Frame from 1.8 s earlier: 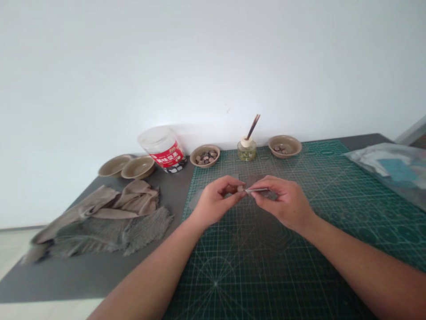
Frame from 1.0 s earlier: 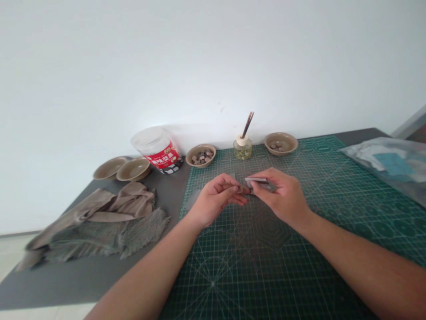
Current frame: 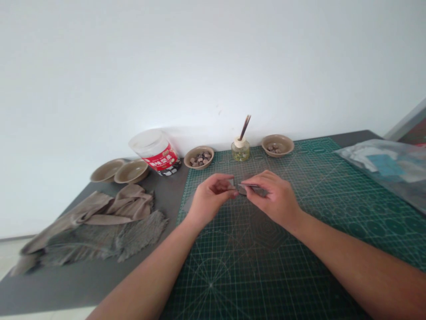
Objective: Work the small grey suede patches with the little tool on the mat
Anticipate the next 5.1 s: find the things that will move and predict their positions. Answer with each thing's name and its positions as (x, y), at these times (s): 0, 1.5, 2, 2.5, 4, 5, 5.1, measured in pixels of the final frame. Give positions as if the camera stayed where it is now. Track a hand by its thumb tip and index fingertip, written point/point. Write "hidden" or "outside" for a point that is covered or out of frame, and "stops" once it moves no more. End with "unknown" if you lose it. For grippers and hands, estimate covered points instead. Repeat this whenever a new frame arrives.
folded grey sanding patch: (250, 187) (247, 191) (246, 194) (244, 197) (246, 194) (246, 191) (246, 191)
left hand: (238, 193)/(233, 183) (238, 195)/(237, 188) (240, 198)/(239, 191) stops
right hand: (248, 188)/(242, 186) (244, 194)/(237, 192) (244, 195)/(237, 193) (243, 197)/(235, 193) (244, 196)/(235, 193) (244, 193)/(240, 195) (244, 193)/(239, 195)

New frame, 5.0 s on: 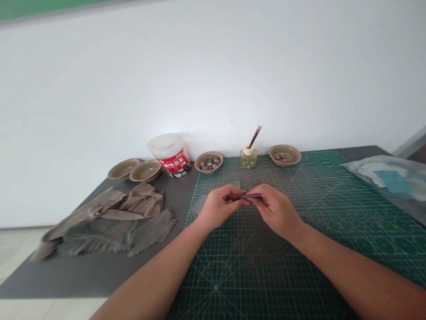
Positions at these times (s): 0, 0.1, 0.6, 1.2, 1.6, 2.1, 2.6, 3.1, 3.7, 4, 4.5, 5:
folded grey sanding patch: (254, 196) (254, 197) (253, 197) (252, 194) (253, 196) (253, 198) (263, 188) (263, 195) (247, 198) (245, 200) (246, 201) (247, 197)
right hand: (252, 198)/(248, 200) (252, 199)/(248, 200) (252, 199)/(247, 198) (252, 199)/(247, 200) (253, 202)/(249, 201) (253, 202)/(248, 201) (259, 190)/(259, 189) (256, 195)/(258, 196) (251, 203)/(241, 196) (251, 206)/(239, 195) (252, 206)/(240, 195) (253, 201)/(241, 193)

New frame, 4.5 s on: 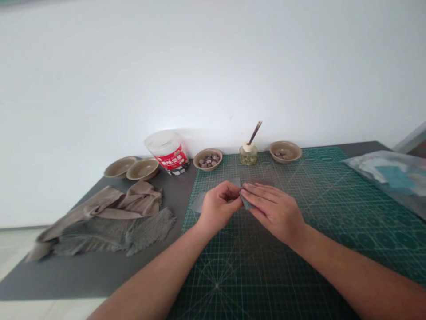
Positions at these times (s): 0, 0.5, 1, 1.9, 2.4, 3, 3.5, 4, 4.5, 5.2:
folded grey sanding patch: (247, 198) (247, 194) (250, 193) (255, 191) (246, 194) (250, 190) (247, 192) (251, 190) (246, 191) (252, 190)
right hand: (253, 203)/(241, 191) (254, 197)/(242, 190) (253, 199)/(242, 190) (259, 192)/(249, 182) (253, 198)/(240, 188) (256, 195)/(243, 185) (253, 201)/(240, 191) (257, 194)/(246, 183) (253, 199)/(241, 188) (257, 192)/(248, 181)

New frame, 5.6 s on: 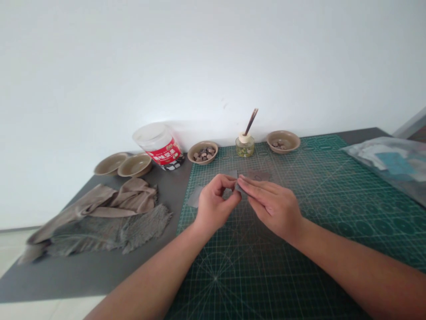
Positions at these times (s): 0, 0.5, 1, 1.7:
folded grey sanding patch: (242, 187) (247, 183) (252, 188) (247, 219)
small brown bead: (236, 188) (233, 182) (232, 178) (236, 180)
left hand: (238, 191)/(234, 192) (236, 186)/(227, 191) (236, 182)/(226, 186) (241, 185)/(233, 178)
right hand: (251, 194)/(236, 182) (253, 186)/(243, 175) (250, 189)/(249, 177) (244, 215)/(238, 204)

